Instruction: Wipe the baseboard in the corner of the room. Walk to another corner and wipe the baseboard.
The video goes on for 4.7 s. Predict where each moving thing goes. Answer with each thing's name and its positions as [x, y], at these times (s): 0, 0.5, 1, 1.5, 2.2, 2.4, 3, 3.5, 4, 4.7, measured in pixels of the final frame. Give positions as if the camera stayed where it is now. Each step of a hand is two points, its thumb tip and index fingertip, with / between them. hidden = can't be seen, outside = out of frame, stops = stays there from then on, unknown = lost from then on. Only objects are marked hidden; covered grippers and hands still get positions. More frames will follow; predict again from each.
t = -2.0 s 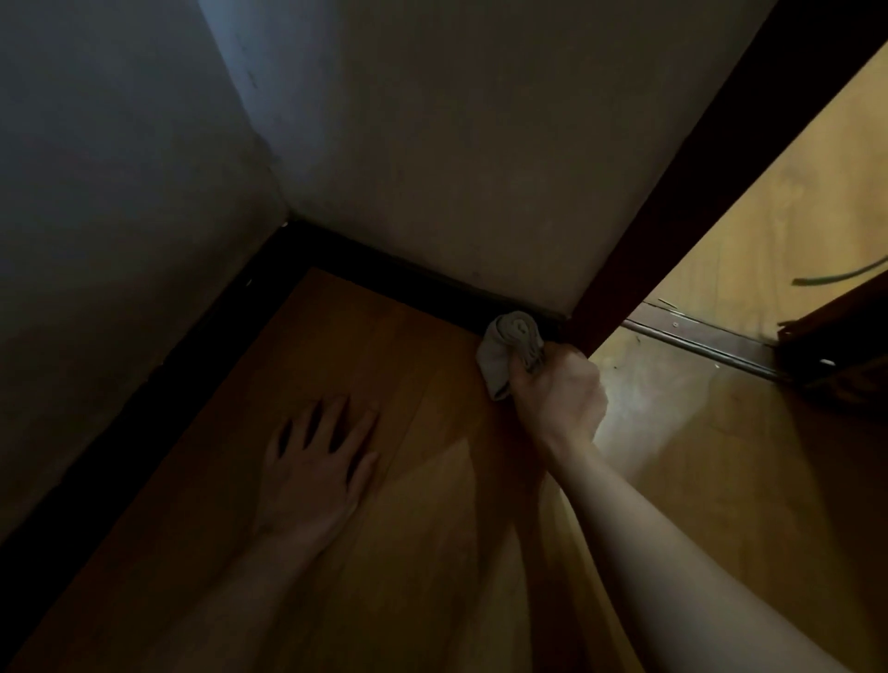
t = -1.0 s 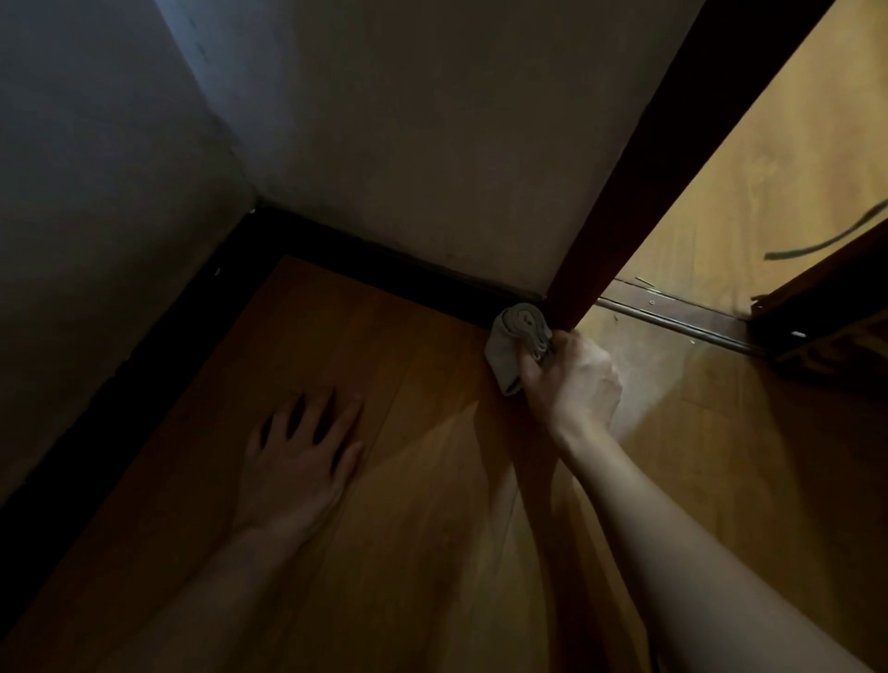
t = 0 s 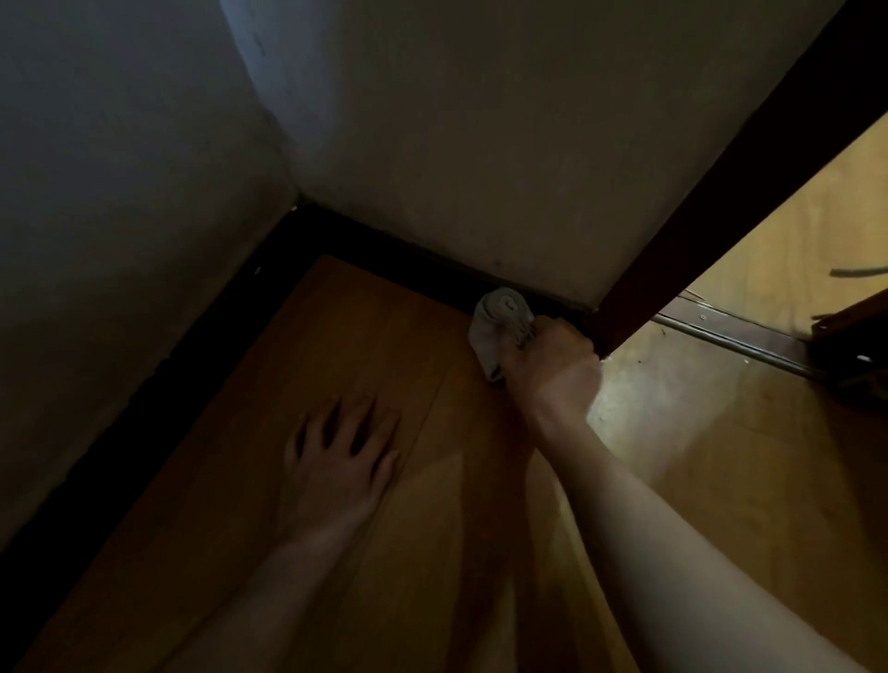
folded gray cloth: [498, 329] [539, 346] [574, 360] [454, 364] hidden hidden hidden hidden hidden hidden
left hand: [390, 460]/[382, 434] [393, 455]/[385, 425] [403, 450]/[392, 406] [372, 437]/[336, 369] unknown
right hand: [511, 320]/[524, 342] [554, 334]/[565, 359] [589, 351]/[604, 363] [461, 350]/[466, 347] unknown

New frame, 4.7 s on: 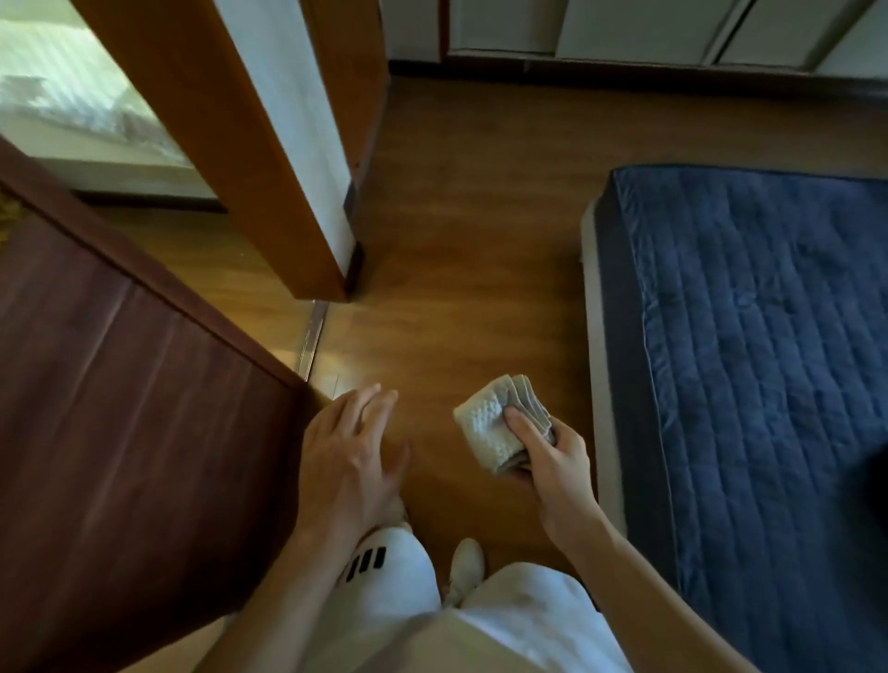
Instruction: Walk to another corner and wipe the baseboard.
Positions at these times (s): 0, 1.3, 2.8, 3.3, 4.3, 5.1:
folded gray cloth: [501, 420] [486, 78] outside outside [384, 184] [367, 271]
left hand: [406, 440]/[386, 401] [429, 88]/[418, 82] outside [382, 11]/[359, 16] [420, 199]/[410, 214] [408, 285]/[394, 292]
right hand: [506, 415]/[506, 410] [488, 68]/[491, 80] outside outside [381, 182]/[377, 183] [366, 268]/[361, 270]

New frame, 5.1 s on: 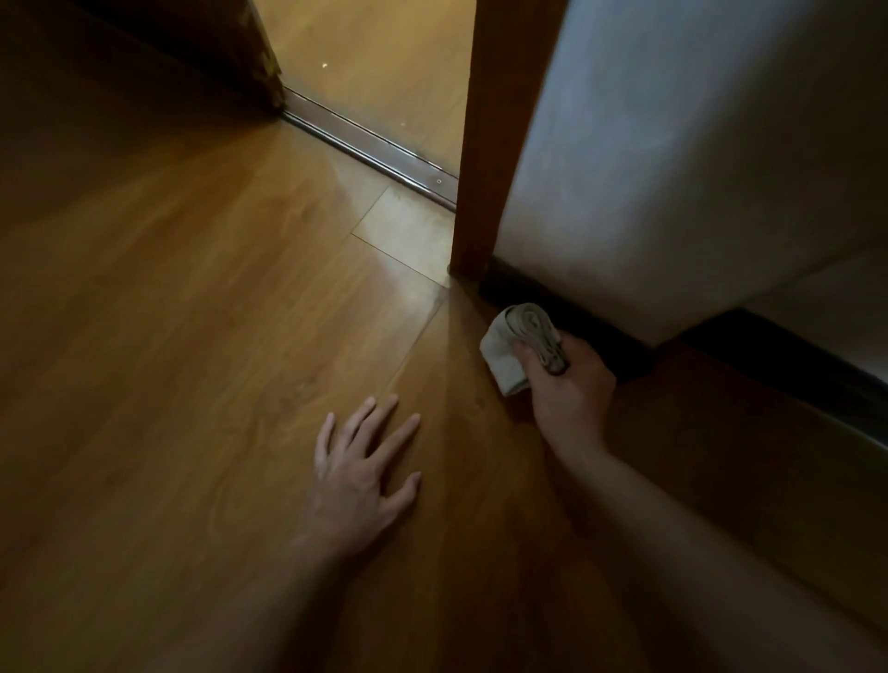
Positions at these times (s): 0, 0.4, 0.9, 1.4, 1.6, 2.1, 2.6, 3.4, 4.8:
folded gray cloth: [519, 346] [505, 331] [507, 322] [499, 317] [510, 323] [545, 347] stops
left hand: [421, 475]/[417, 412] [418, 480]/[413, 419] [417, 480]/[410, 421] [414, 481]/[409, 422] [416, 478]/[409, 421] [415, 481]/[409, 423] [416, 481]/[411, 424] [420, 479]/[414, 424] [462, 484]/[455, 426]
right hand: [521, 340]/[536, 330] [507, 327]/[519, 330] [512, 321]/[520, 347] [506, 318]/[515, 344] [516, 323]/[523, 347] [548, 344]/[565, 368] [548, 337]/[557, 355] stops

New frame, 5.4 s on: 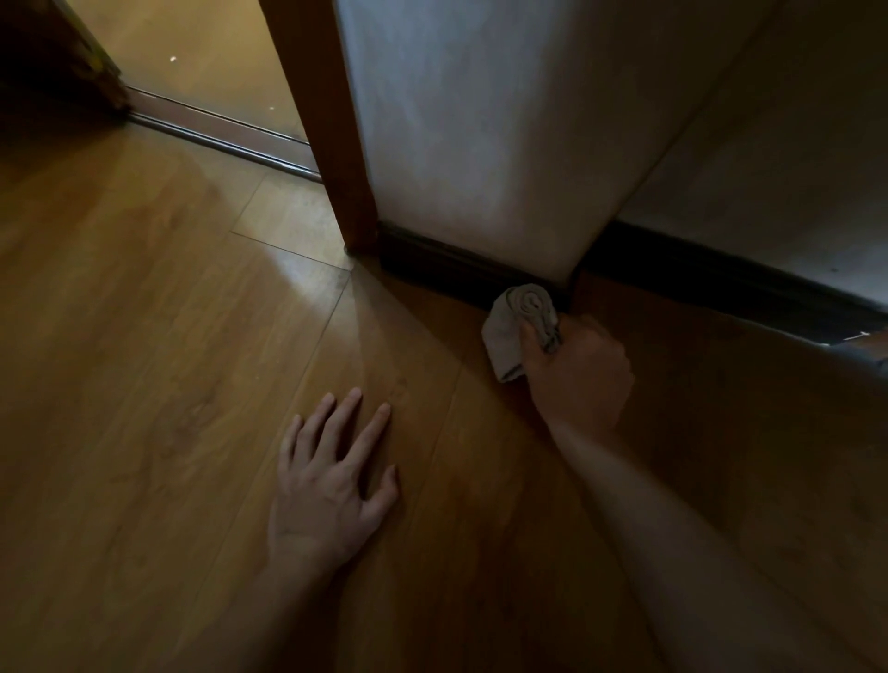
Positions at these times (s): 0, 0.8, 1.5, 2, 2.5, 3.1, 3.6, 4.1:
folded gray cloth: [518, 327] [466, 308] [551, 341] [514, 325] [518, 327] [612, 318] [609, 277] [605, 290]
left hand: [393, 471]/[381, 412] [394, 472]/[380, 411] [392, 470]/[380, 412] [396, 470]/[383, 412] [391, 471]/[381, 413] [500, 446]/[487, 385] stops
right hand: [525, 323]/[545, 348] [471, 298]/[490, 316] [559, 336]/[578, 369] [521, 322]/[541, 351] [526, 321]/[546, 349] [625, 316]/[625, 342] [605, 274]/[609, 289] [602, 280]/[599, 287]

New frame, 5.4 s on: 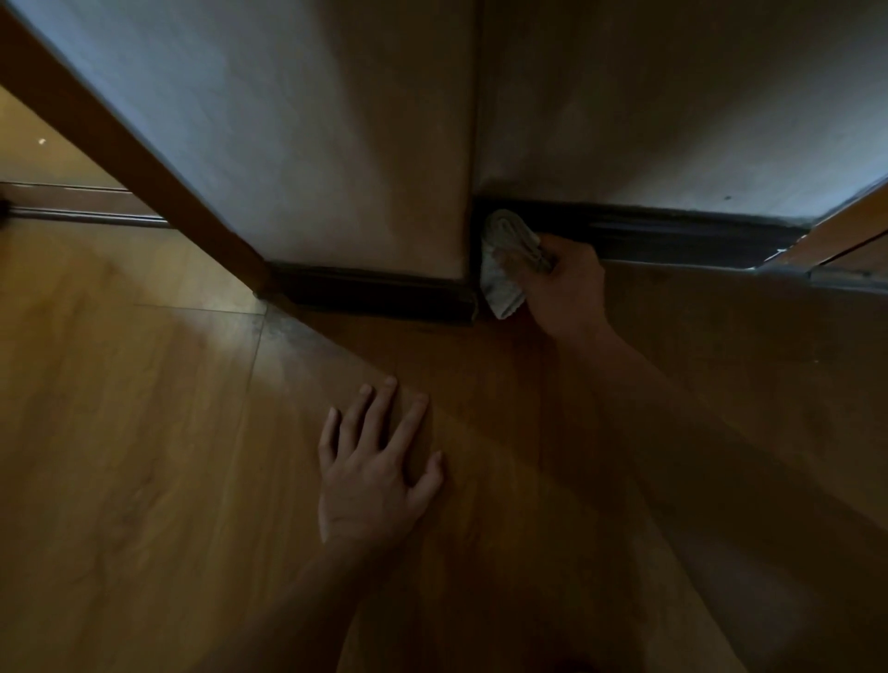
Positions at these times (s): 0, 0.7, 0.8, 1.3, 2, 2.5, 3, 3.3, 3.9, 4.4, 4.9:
folded gray cloth: [511, 260] [505, 270] [504, 299] [530, 270] [525, 257] [529, 257] [613, 265] [620, 266] [584, 261] [594, 263] [653, 266]
left hand: [438, 457]/[418, 399] [434, 457]/[416, 399] [435, 456]/[416, 398] [431, 460]/[413, 403] [435, 451]/[416, 399] [435, 454]/[417, 399] [482, 444]/[458, 397] [483, 444]/[458, 398] [485, 445]/[460, 398] [491, 440]/[464, 398] [538, 445]/[507, 391]
right hand: [503, 252]/[508, 257] [499, 263]/[509, 285] [501, 295]/[509, 311] [530, 265]/[554, 290] [534, 250]/[549, 280] [539, 250]/[551, 272] [624, 255]/[638, 281] [631, 253]/[645, 272] [590, 248]/[603, 274] [605, 252]/[620, 285] [662, 253]/[668, 272]

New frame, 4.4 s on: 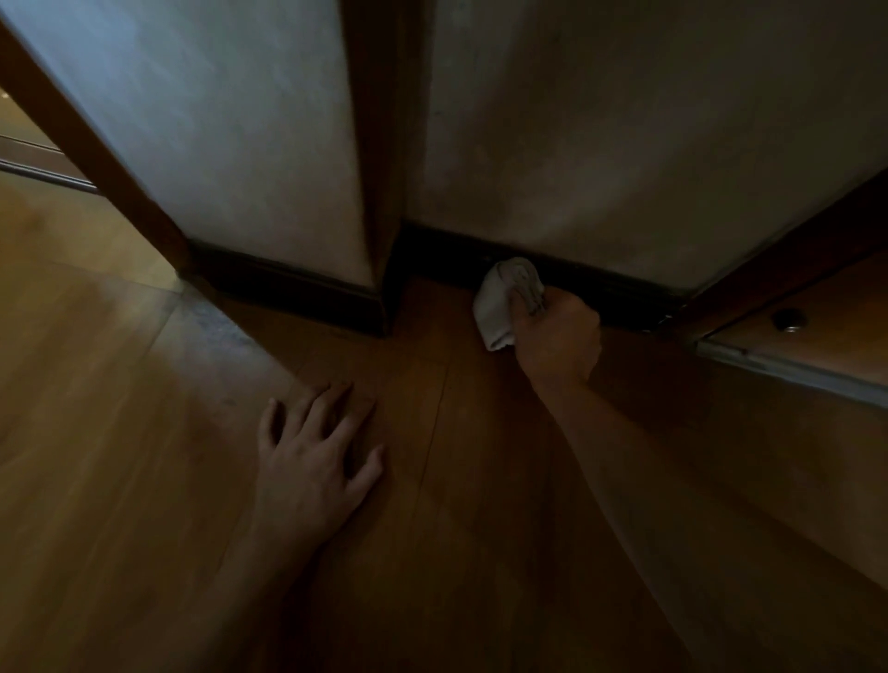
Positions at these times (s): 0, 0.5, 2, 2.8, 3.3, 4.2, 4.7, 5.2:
folded gray cloth: [505, 300] [555, 311] [557, 312] [537, 306] [586, 318] [566, 315] [601, 323] [657, 340]
left hand: [378, 451]/[365, 408] [424, 463]/[408, 408] [423, 456]/[411, 404] [423, 458]/[410, 406] [473, 445]/[456, 396] [482, 453]/[467, 400] [486, 449]/[470, 390] [490, 450]/[474, 393]
right hand: [515, 292]/[525, 323] [562, 300]/[569, 320] [568, 302]/[577, 317] [546, 298]/[557, 311] [599, 311]/[608, 324] [579, 309]/[588, 323] [615, 317]/[624, 329] [672, 331]/[678, 346]

